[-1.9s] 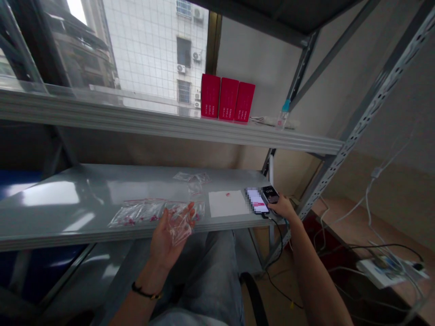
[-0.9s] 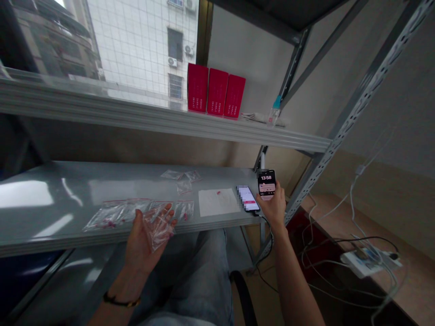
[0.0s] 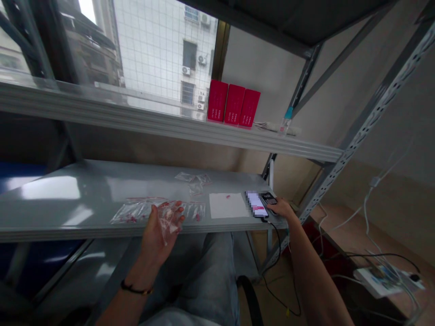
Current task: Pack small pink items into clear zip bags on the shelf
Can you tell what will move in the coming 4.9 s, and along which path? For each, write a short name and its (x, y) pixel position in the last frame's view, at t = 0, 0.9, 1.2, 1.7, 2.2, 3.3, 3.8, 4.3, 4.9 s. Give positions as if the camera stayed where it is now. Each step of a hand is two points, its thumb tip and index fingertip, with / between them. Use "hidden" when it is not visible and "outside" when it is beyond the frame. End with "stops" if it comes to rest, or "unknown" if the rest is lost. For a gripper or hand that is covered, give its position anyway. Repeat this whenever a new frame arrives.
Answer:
clear zip bag: (169, 220) (188, 197) (186, 199) (192, 203) (190, 214) (171, 285) (172, 289) (173, 202) (192, 191)
small pink items: (228, 197) (226, 196) (226, 196) (226, 188) hidden hidden hidden hidden hidden
left hand: (155, 203)/(168, 205) (184, 185)/(190, 187) (177, 185)/(187, 189) (187, 190)/(194, 190) (185, 201)/(195, 200) (165, 272)/(164, 281) (170, 282)/(164, 295) (175, 196)/(174, 201) (188, 198)/(191, 198)
right hand: (267, 205)/(270, 203) (228, 197)/(225, 197) (228, 196)/(225, 197) (229, 188)/(226, 190) (197, 206)/(188, 203) (181, 271)/(182, 279) (174, 279)/(178, 287) (204, 250)/(209, 257) (204, 249)/(208, 257)

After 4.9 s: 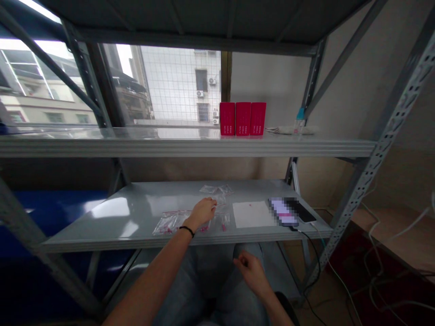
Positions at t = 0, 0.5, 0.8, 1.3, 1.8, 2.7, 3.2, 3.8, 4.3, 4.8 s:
clear zip bag: (217, 201) (221, 192) (220, 193) (224, 179) hidden hidden hidden hidden hidden hidden
clear zip bag: (223, 221) (223, 221) (223, 221) (223, 221) (223, 221) (219, 262) (206, 274) (202, 273) (205, 284) (204, 286)
left hand: (214, 208)/(216, 208) (225, 205)/(224, 201) (223, 201)/(221, 200) (225, 182)/(226, 181) unknown
right hand: (234, 258)/(239, 267) (231, 262)/(235, 271) (231, 264)/(233, 270) (233, 271)/(229, 270) (238, 264)/(231, 265) (235, 261)/(237, 244) (245, 229)/(245, 222) (237, 224)/(239, 217) (206, 287)/(207, 295) (207, 287)/(211, 292)

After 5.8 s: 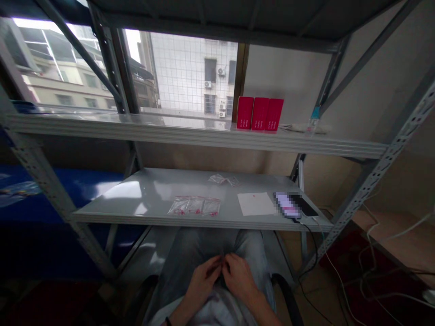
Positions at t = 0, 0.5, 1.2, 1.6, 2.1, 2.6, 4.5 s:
clear zip bag: (222, 267) (219, 265) (219, 268) (218, 268) (218, 269) (219, 270) (215, 261)
left hand: (222, 267)/(224, 260) (220, 261)/(222, 265) (221, 263)/(221, 270) (218, 261)/(218, 271) (218, 263)/(218, 273) (215, 266)/(216, 274) (212, 251)/(212, 251)
right hand: (227, 264)/(222, 268) (218, 266)/(217, 275) (218, 269)/(218, 277) (220, 267)/(219, 274) (219, 262)/(220, 267) (225, 265)/(222, 268) (226, 261)/(221, 266)

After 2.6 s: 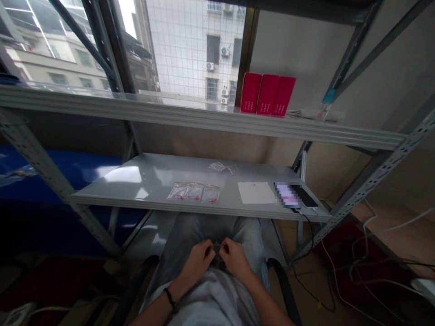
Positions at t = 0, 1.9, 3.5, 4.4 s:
clear zip bag: (217, 253) (212, 251) hidden (212, 170)
left hand: (213, 249)/(213, 256) (210, 237)/(210, 237) unknown
right hand: (222, 249)/(220, 251) (224, 245)/(219, 249) (249, 182)/(250, 183) (251, 182)/(252, 183)

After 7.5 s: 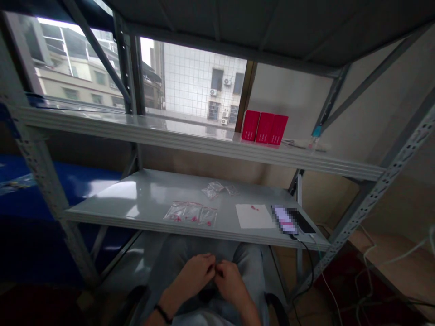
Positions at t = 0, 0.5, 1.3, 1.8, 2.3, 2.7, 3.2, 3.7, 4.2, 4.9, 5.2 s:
clear zip bag: (208, 216) (208, 216) (208, 216) (208, 216) (208, 216) (209, 216) (209, 215) (218, 213) (215, 218) (214, 227) (219, 236)
clear zip bag: (215, 267) (210, 243) (204, 243) (209, 198) (202, 193) stops
left hand: (212, 267)/(214, 274) (218, 247)/(221, 244) (218, 246)/(204, 232) (208, 194)/(208, 197) (201, 186)/(198, 184) (219, 236)/(220, 224) (217, 217)/(218, 215) (213, 211)/(209, 208) (210, 216)/(205, 214) (207, 224)/(201, 219) (213, 231)/(208, 225)
right hand: (219, 275)/(212, 282) (216, 251)/(211, 248) (217, 251)/(212, 248) (257, 231)/(256, 244) (249, 201)/(249, 205) (252, 204)/(252, 203) (251, 204)/(252, 203) (252, 203)/(252, 202) (253, 203)/(252, 202) (261, 194)/(257, 197) (232, 231)/(228, 230)

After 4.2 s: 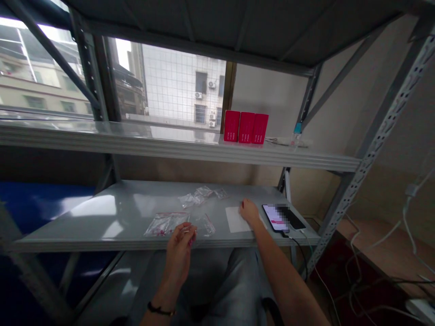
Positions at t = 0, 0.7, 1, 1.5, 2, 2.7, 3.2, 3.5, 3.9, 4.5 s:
clear zip bag: (202, 227) (201, 237) (206, 246) (205, 259) (210, 260) (203, 273) (210, 274) (208, 292) (210, 267) (198, 266)
left hand: (195, 227)/(190, 224) (192, 235)/(186, 231) (200, 242)/(195, 236) (193, 256)/(192, 249) (208, 266)/(211, 262) (198, 271)/(201, 276) (203, 273)/(203, 282) (201, 280)/(201, 291) (210, 270)/(210, 285) (201, 253)/(196, 246)
right hand: (243, 205)/(242, 204) (249, 196)/(246, 199) (220, 240)/(216, 239) (213, 258)/(214, 269) (207, 269)/(206, 278) (211, 272)/(200, 271) (213, 286)/(203, 300) (213, 283)/(207, 293) (215, 279)/(206, 285) (210, 268)/(207, 268)

